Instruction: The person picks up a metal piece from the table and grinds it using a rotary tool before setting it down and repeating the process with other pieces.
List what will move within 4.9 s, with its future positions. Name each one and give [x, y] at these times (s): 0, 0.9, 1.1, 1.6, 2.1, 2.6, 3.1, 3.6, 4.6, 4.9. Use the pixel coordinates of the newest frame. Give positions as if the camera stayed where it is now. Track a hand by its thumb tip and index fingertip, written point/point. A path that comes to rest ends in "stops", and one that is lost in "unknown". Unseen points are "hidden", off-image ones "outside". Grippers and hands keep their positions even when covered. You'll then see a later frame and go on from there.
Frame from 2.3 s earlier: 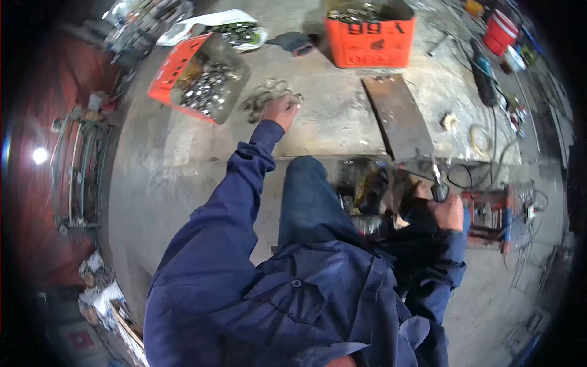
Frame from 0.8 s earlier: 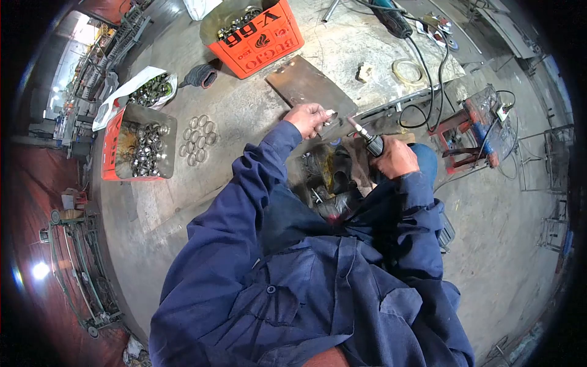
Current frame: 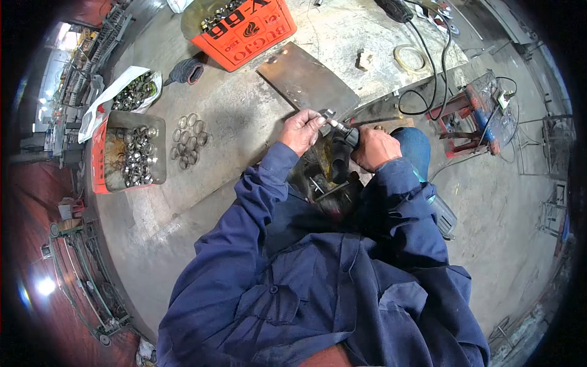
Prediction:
right hand: [359, 150]/[364, 140] [362, 150]/[366, 138] [361, 152]/[366, 140] [361, 151]/[366, 139] [358, 145]/[366, 128] [356, 145]/[367, 134] [359, 151]/[364, 140] [363, 149]/[365, 140] [368, 147]/[370, 139] [360, 150]/[364, 141]

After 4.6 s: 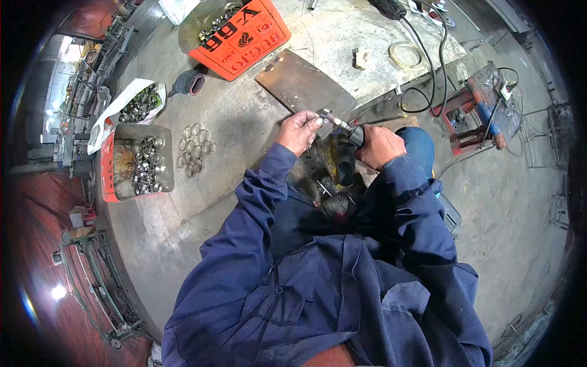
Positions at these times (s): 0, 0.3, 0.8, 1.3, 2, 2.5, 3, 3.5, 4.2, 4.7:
rotary grinding tool: [356, 136] [352, 141] [353, 140] [378, 137] [383, 132] [378, 136] stops
small steel ring: [325, 115] [324, 115] [323, 116] [211, 29] hidden hidden hidden hidden hidden hidden
small steel ring: [206, 147] [206, 147] [206, 147] [206, 147] [206, 147] [220, 136] [307, 99] [301, 103] [302, 98] [318, 100]
left hand: [320, 120]/[321, 123] [320, 123]/[320, 124] [321, 124]/[321, 126] [215, 31]/[203, 28] [301, 143]/[291, 135] [221, 145]/[218, 141] [301, 113]/[301, 109] [302, 107]/[294, 105] [303, 95]/[296, 88] [316, 98]/[313, 95]
right hand: [365, 148]/[368, 140] [358, 151]/[362, 142] [363, 152]/[365, 143] [375, 150]/[384, 140] [381, 146]/[386, 132] [365, 150]/[377, 138] [382, 153]/[390, 137] [381, 155]/[386, 137] stops

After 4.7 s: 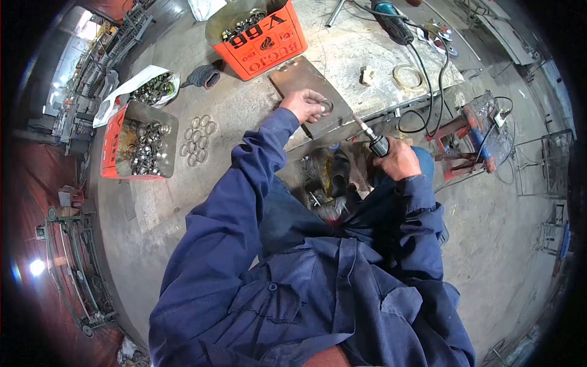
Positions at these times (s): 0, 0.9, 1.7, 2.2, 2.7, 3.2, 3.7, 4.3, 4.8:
rotary grinding tool: [379, 146] [356, 141] [350, 140] [348, 142] [347, 141] [350, 140] [350, 140] [349, 144] [374, 145]
left hand: [325, 105]/[322, 102] [329, 112]/[325, 118] [326, 114]/[327, 122] [323, 118]/[324, 126] stops
right hand: [377, 162]/[384, 149] [361, 153]/[365, 147] [352, 149]/[360, 145] [350, 152]/[358, 147] [351, 152]/[360, 145] [351, 151]/[360, 146] [355, 152]/[359, 147] [350, 152]/[358, 149] [373, 158]/[380, 151]

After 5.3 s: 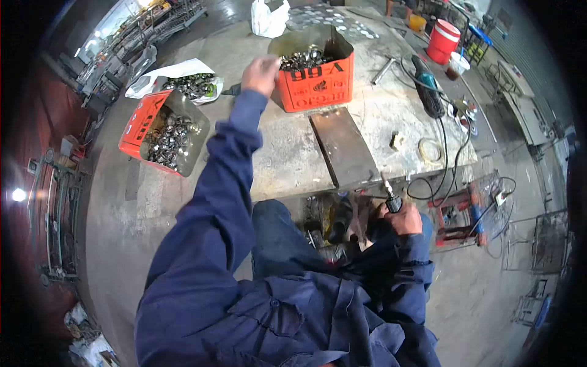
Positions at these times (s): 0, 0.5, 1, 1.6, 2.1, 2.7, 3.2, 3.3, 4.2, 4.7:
rotary grinding tool: [394, 204] [406, 167] [409, 172] [398, 192] [393, 202] [386, 206] [371, 198] stops
small steel ring: [242, 144] [242, 144] [242, 144] [273, 141] [350, 170] [355, 170] stops
left hand: [280, 62]/[276, 63] [255, 214]/[252, 220] [218, 178]/[215, 183] [269, 148]/[267, 148] [349, 168]/[346, 171] [356, 169]/[349, 173] [357, 171]/[354, 177] [355, 172]/[353, 178] [351, 176]/[349, 180] [351, 177]/[348, 181]
right hand: [386, 214]/[396, 205] [399, 177]/[404, 182] [402, 182]/[406, 188] [392, 203]/[401, 193] [390, 214]/[400, 207] [388, 218]/[394, 210] [377, 207]/[381, 204] [373, 205]/[380, 202] [371, 209]/[377, 203] [371, 212]/[378, 205]

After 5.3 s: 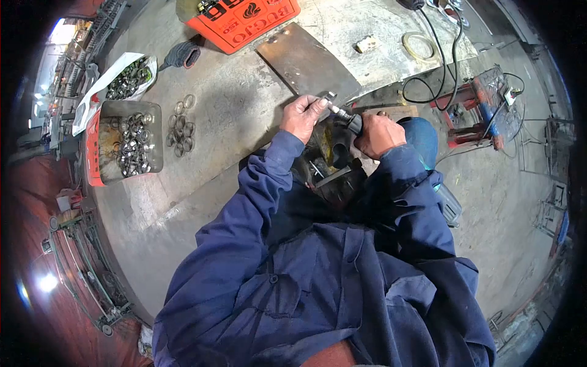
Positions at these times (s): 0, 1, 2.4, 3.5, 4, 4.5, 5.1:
rotary grinding tool: [356, 124] [356, 121] [375, 126] [378, 129] [379, 127] [386, 123] [387, 121]
small steel ring: [189, 102] [189, 102] [189, 102] [189, 102] [196, 92] [313, 90] [326, 93]
left hand: [325, 102]/[325, 108] [326, 101]/[326, 106] [218, 144]/[217, 151] [177, 139]/[174, 141] [196, 94]/[197, 91] [310, 84]/[313, 94] [328, 92]/[324, 99]
right hand: [363, 137]/[368, 127] [367, 137]/[371, 127] [369, 138]/[384, 126] [369, 141]/[385, 128] [373, 139]/[385, 129] [379, 137]/[392, 124] [384, 132]/[395, 122]

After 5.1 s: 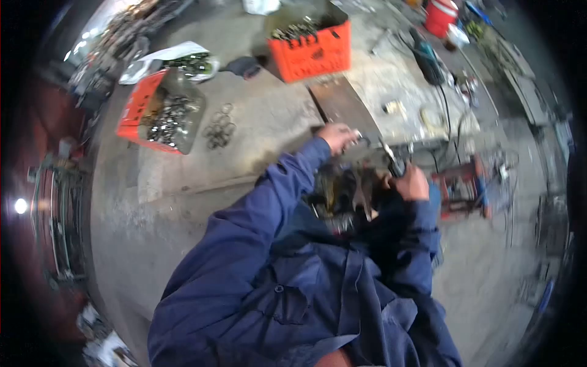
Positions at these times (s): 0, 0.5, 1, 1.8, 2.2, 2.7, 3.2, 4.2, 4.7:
rotary grinding tool: [397, 168] [392, 169] [382, 163] [376, 164] stops
right hand: [393, 176]/[403, 170] [390, 180]/[397, 174] [387, 174]/[391, 171] [380, 174]/[386, 172] [380, 172]/[386, 170] [379, 172]/[384, 171] [377, 175]/[382, 172] [381, 171]/[385, 169] [378, 176]/[383, 170]

